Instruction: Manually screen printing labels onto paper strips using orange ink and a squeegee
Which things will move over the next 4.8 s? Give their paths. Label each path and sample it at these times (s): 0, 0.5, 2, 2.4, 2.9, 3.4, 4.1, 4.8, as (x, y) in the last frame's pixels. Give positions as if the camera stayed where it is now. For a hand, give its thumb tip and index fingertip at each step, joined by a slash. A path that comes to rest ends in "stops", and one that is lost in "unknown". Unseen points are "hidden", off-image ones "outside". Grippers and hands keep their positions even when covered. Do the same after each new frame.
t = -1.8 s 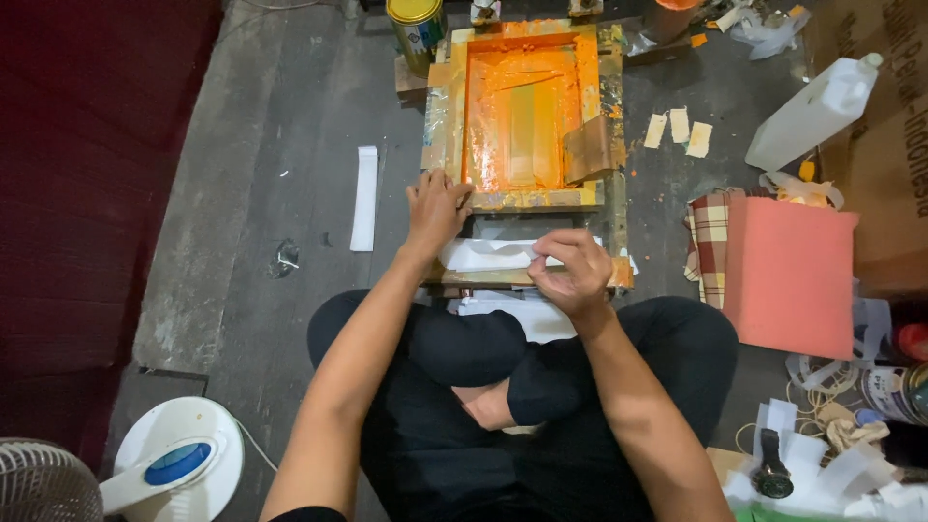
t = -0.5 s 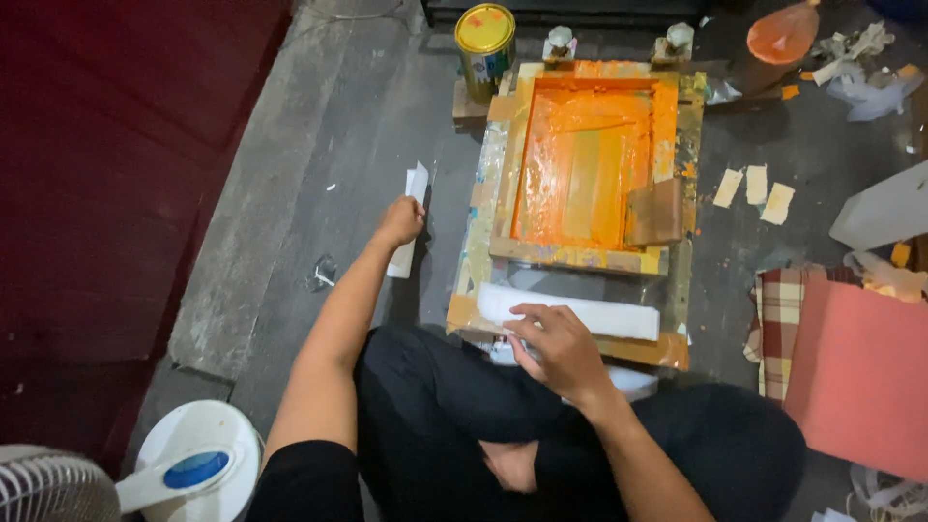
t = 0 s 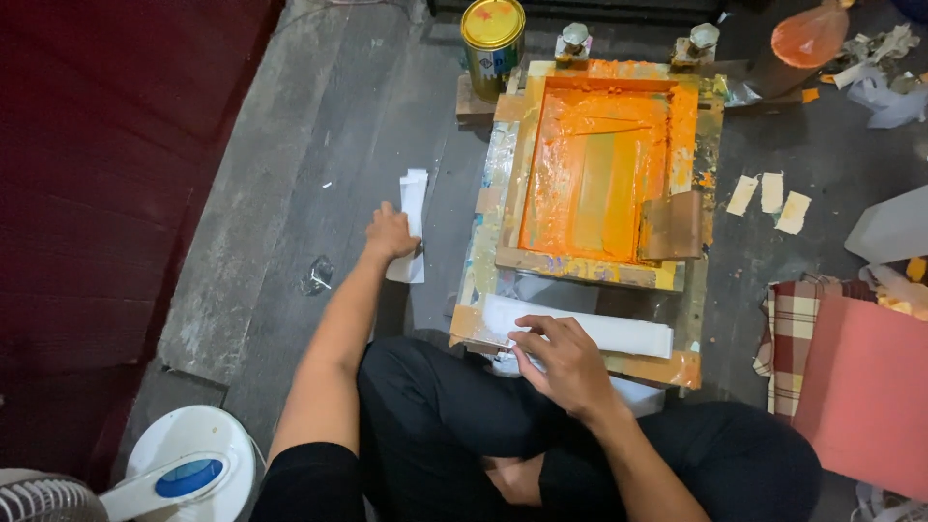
white paper strip: (412, 222) (411, 214) (407, 253) stops
white paper strip: hidden hidden hidden hidden (592, 353) (582, 336) (622, 315) (654, 322)
stack of white paper strips: (579, 329) (579, 329) (579, 329) (579, 329) (579, 329) (576, 334) (568, 339) (555, 343)
left hand: (419, 238)/(401, 225) (419, 225)/(396, 194) (409, 243)/(379, 206) (427, 264)/(413, 236) (535, 349)/(535, 332) (535, 333)/(525, 335) (557, 346)/(551, 327) (516, 272)/(516, 253)
right hand: (516, 349)/(512, 343) (517, 341)/(515, 333) (521, 384)/(544, 388) (548, 375)/(555, 372) (572, 370)/(574, 362) (565, 361)/(564, 363) (602, 334)/(626, 312) (654, 347)/(673, 326)

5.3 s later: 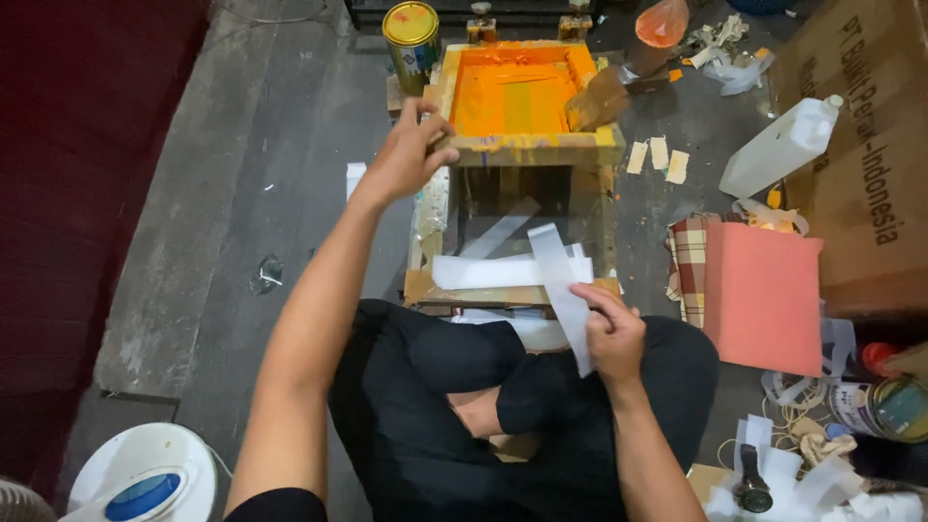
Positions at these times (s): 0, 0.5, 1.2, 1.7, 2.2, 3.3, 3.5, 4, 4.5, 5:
wooden screen frame with orange ink: (522, 99) (525, 68) (525, 69) (522, 71) (522, 73) (517, 81) (516, 93) (509, 143) stops
wooden squeegee: (597, 99) (597, 99) (597, 99) (597, 99) (597, 99) (597, 99) (597, 99) (597, 99) (597, 99) (548, 166)
white paper strip: (567, 297) (511, 178) (506, 181) (509, 176) (509, 176) (509, 176) (509, 176) hidden hidden hidden
left hand: (457, 155)/(450, 137) (448, 94)/(445, 79) (447, 90)/(446, 79) (446, 90)/(446, 77) (445, 94)/(446, 79) (445, 120)/(445, 103) (453, 143)/(448, 126) (454, 229)/(452, 210) (458, 237)/(455, 216) (461, 233)/(455, 215)
right hand: (591, 315)/(571, 288) (518, 205)/(521, 179) (495, 273)/(497, 230) (505, 269)/(501, 225) (520, 265)/(504, 223) (525, 269)/(505, 221) (521, 275)/(504, 233) (593, 211)/(583, 208) (578, 189)/(610, 162) (579, 191)/(593, 181)

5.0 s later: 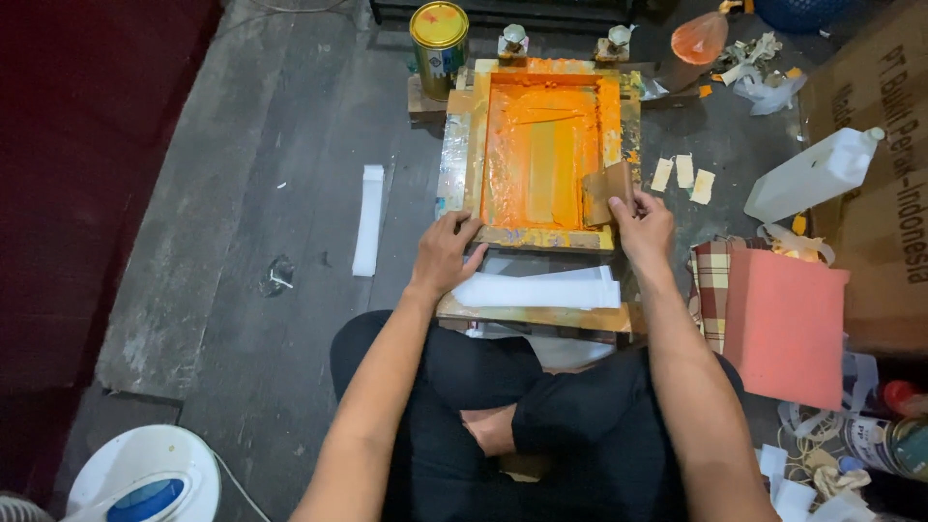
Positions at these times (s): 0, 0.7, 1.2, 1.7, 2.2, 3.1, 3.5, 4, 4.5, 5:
wooden squeegee: (609, 193) (546, 131) (534, 138) (533, 186) (552, 219) (539, 121) (540, 149) (559, 202) (556, 219) (547, 165)
right hand: (611, 203)/(625, 193) (565, 141)/(567, 132) (544, 150)/(548, 146) (547, 208)/(542, 192) (554, 234)/(546, 221) (543, 136)/(551, 137) (538, 163)/(545, 165) (544, 216)/(543, 217) (552, 233)/(547, 231) (560, 196)/(552, 188)

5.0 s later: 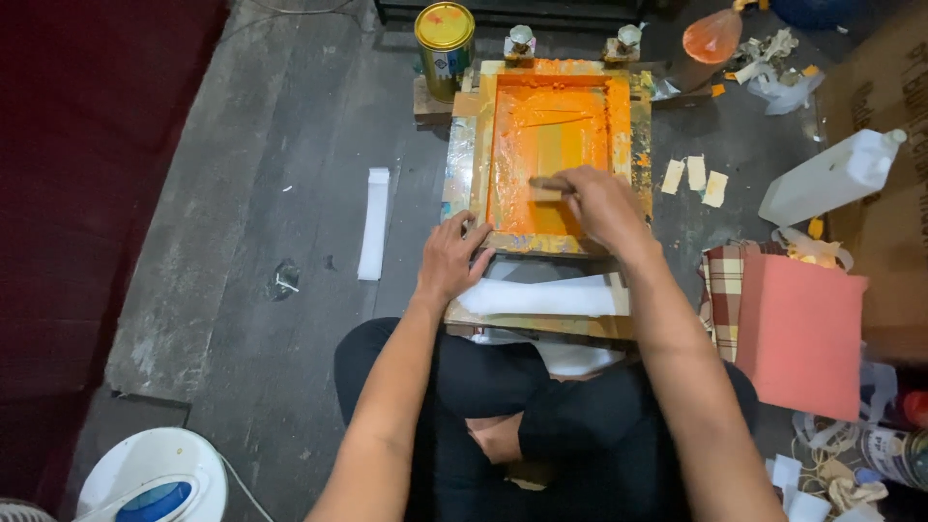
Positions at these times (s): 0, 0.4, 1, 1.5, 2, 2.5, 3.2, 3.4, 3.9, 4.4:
wooden squeegee: (554, 188) (554, 139) (549, 192) (549, 231) (547, 226) (547, 133) (548, 190) (549, 208) (550, 228) (550, 195)
left hand: (494, 248)/(491, 227) (495, 247)/(474, 200) (494, 243)/(470, 195) (493, 242)/(468, 193) (493, 243)/(478, 198) stops
right hand: (569, 199)/(561, 191) (557, 138)/(553, 136) (564, 200)/(553, 190) (568, 240)/(552, 227) (562, 231)/(546, 221) (557, 132)/(545, 128) (564, 194)/(546, 187) (565, 212)/(548, 206) (570, 232)/(549, 221) (566, 199)/(556, 191)

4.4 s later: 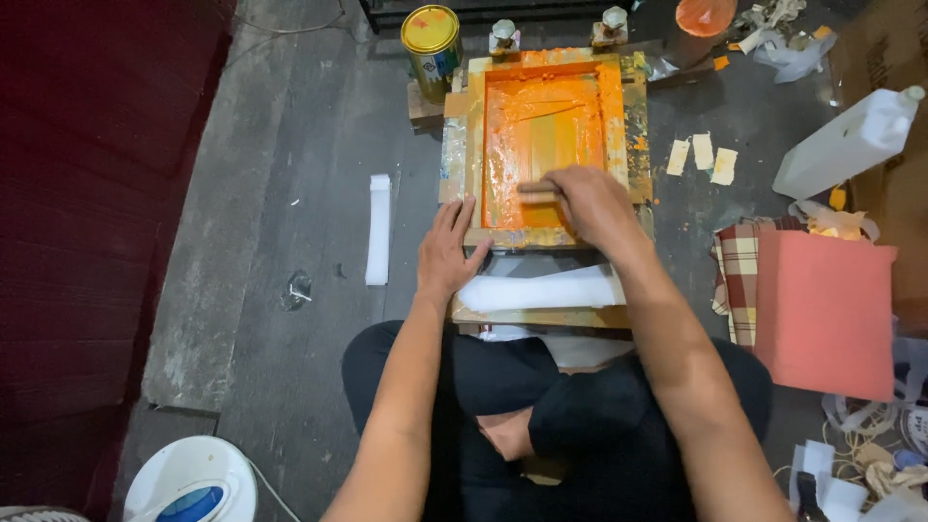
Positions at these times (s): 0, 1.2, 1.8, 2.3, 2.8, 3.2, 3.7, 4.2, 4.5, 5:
wooden squeegee: (544, 191) (539, 191) (542, 226) (542, 216) (540, 127) (544, 167) (546, 209) (546, 223) (545, 216) (546, 131)
right hand: (560, 194)/(550, 187) (552, 198)/(542, 192) (563, 234)/(549, 225) (567, 219)/(552, 210) (554, 129)/(543, 127) (563, 172)/(548, 167) (564, 215)/(551, 210) (567, 231)/(556, 229) (566, 225)/(554, 220) (562, 140)/(549, 124)

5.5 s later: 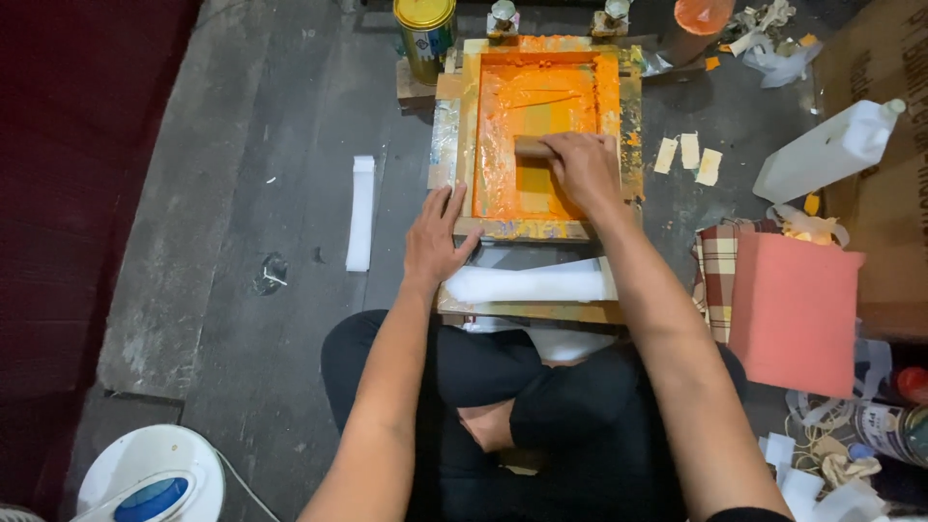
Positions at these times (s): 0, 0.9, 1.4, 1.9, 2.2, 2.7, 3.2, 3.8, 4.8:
wooden squeegee: (539, 149) (539, 218) (538, 216) (544, 140) (539, 122) (540, 188) (543, 220) (542, 216) (532, 147)
right hand: (554, 160)/(540, 144) (565, 228)/(548, 211) (556, 224)/(541, 210) (559, 154)/(545, 131) (549, 127)/(536, 116) (555, 197)/(541, 180) (560, 230)/(545, 214) (561, 226)/(542, 210) (541, 153)/(532, 144)

